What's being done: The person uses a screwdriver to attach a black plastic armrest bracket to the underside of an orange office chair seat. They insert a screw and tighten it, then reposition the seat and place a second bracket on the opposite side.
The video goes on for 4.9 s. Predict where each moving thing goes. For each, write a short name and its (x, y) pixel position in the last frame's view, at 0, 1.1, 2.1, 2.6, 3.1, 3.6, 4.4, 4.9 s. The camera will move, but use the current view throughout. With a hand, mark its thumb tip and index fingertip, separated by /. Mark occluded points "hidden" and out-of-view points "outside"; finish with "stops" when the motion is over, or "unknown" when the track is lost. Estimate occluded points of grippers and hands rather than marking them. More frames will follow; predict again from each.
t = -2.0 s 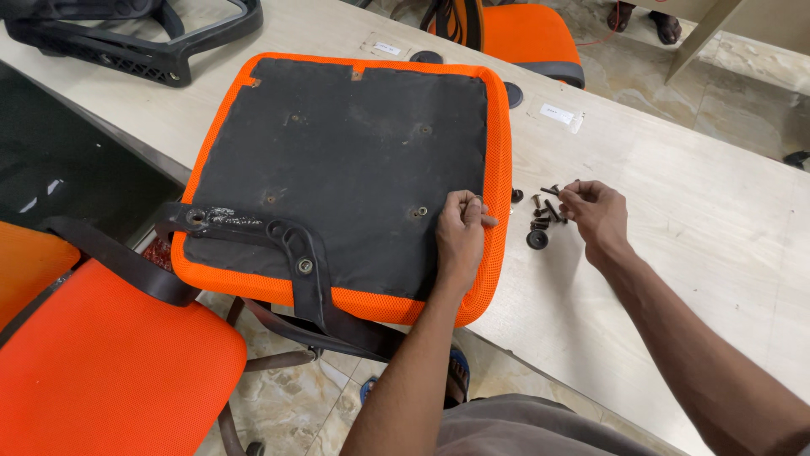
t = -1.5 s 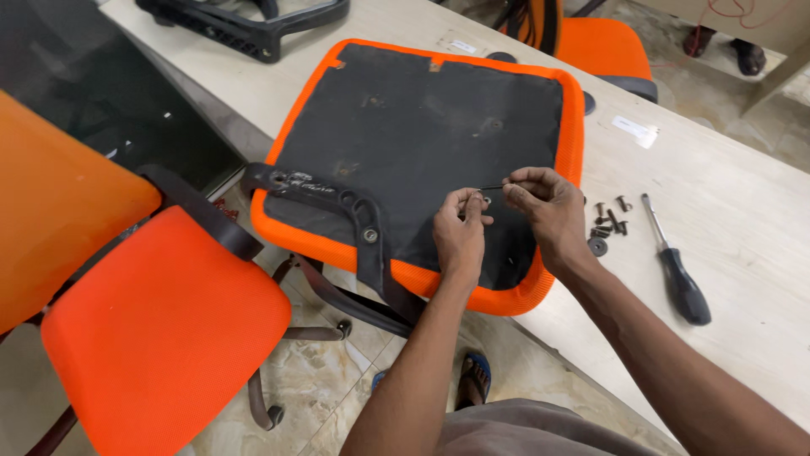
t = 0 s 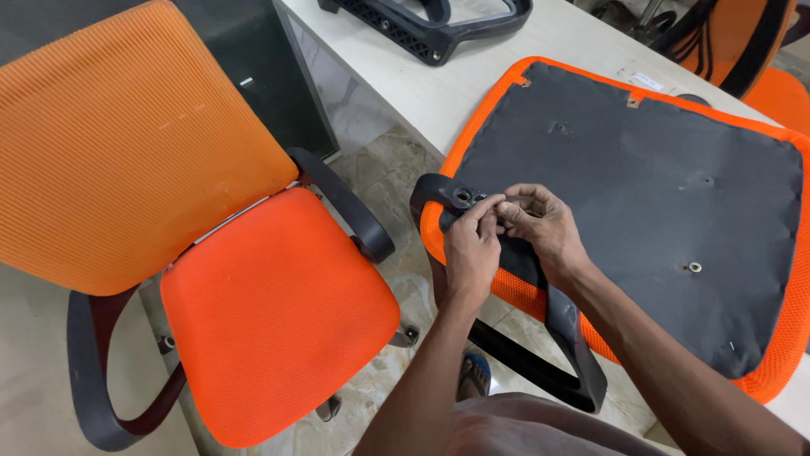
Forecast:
left hand: (495, 210)/(503, 196) (441, 196)/(436, 179) (435, 213)/(426, 228) (435, 213)/(421, 231) (438, 214)/(428, 228) (431, 208)/(425, 225) (433, 202)/(423, 203) (459, 215)/(451, 186)
right hand: (504, 205)/(507, 199) (464, 198)/(468, 204) (467, 193)/(476, 189) (470, 194)/(473, 189) (456, 191)/(481, 195) (474, 192)/(471, 185) (457, 188)/(484, 192) (459, 194)/(478, 193)

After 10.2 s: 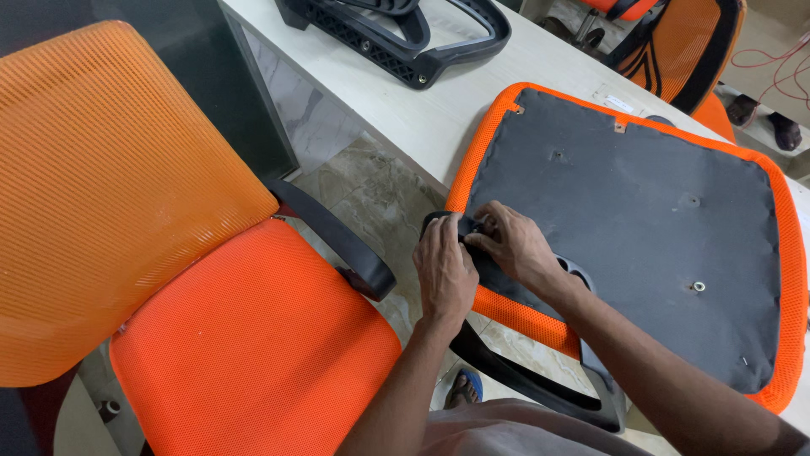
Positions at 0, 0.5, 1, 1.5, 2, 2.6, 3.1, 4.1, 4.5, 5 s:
left hand: (463, 249)/(456, 213) (462, 248)/(456, 215) (461, 247)/(456, 216) (460, 253)/(454, 217) (459, 252)/(453, 217) (459, 253)/(454, 218) (459, 254)/(453, 219) (676, 292)/(688, 277) outside (786, 323)/(791, 292)
right hand: (471, 236)/(485, 228) (476, 231)/(482, 224) (472, 232)/(488, 228) (474, 235)/(488, 227) (476, 235)/(485, 231) (480, 233)/(495, 227) (473, 240)/(486, 222) (727, 284)/(727, 282) outside outside

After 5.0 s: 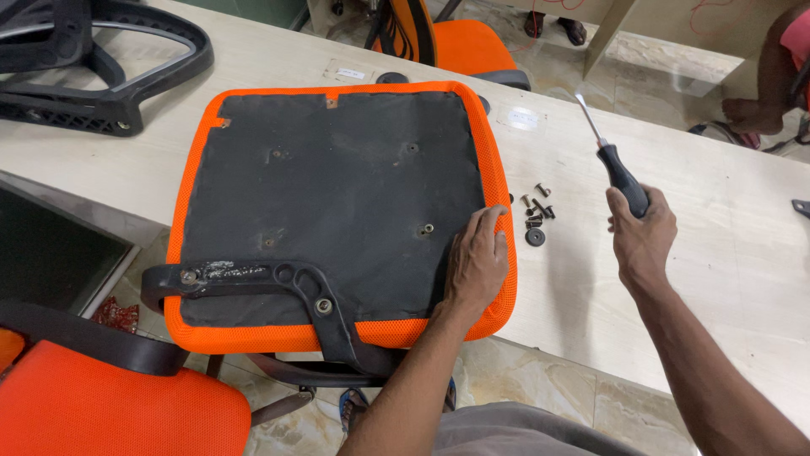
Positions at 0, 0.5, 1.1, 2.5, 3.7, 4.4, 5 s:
black-handled screwdriver: (611, 157) (342, 214) (168, 199) (137, 194) (115, 205) (134, 195) (152, 193)
left hand: (504, 233)/(501, 204) (344, 237)/(333, 210) (193, 283)/(163, 264) (208, 255)/(191, 241) (207, 254)/(205, 246) (200, 256)/(198, 241) (207, 253)/(198, 246)
right hand: (608, 192)/(621, 191) (363, 181)/(359, 180) (168, 164)/(168, 158) (121, 199)/(130, 167) (104, 230)/(103, 208) (127, 219)/(127, 202) (141, 222)/(156, 203)

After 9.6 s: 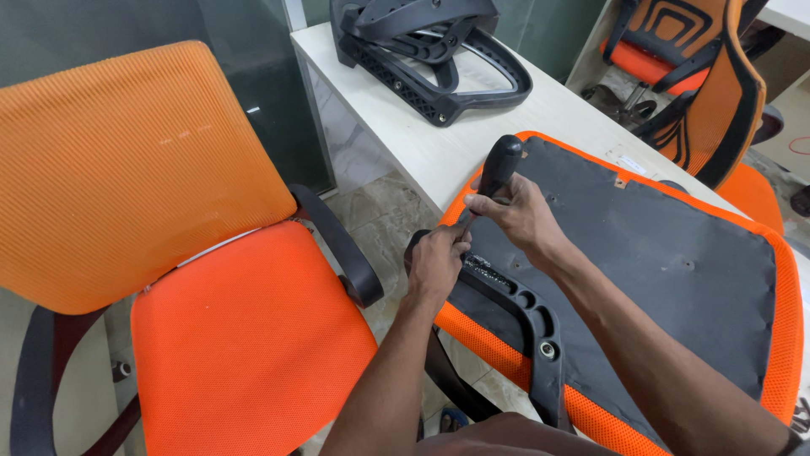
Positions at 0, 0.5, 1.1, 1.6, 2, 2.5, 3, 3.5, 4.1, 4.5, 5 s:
black-handled screwdriver: (489, 185) (474, 181) (475, 187) (481, 184) (481, 182) (480, 183) (468, 188) (472, 179) (475, 190) stops
right hand: (469, 200)/(475, 191) (468, 194)/(463, 184) (456, 206)/(468, 194) (465, 202)/(469, 193) (469, 205)/(479, 193) (461, 203)/(486, 197) (459, 202)/(467, 189) (478, 182)/(491, 145) (463, 181)/(480, 135) (476, 167)/(478, 130) (475, 165)/(478, 131)

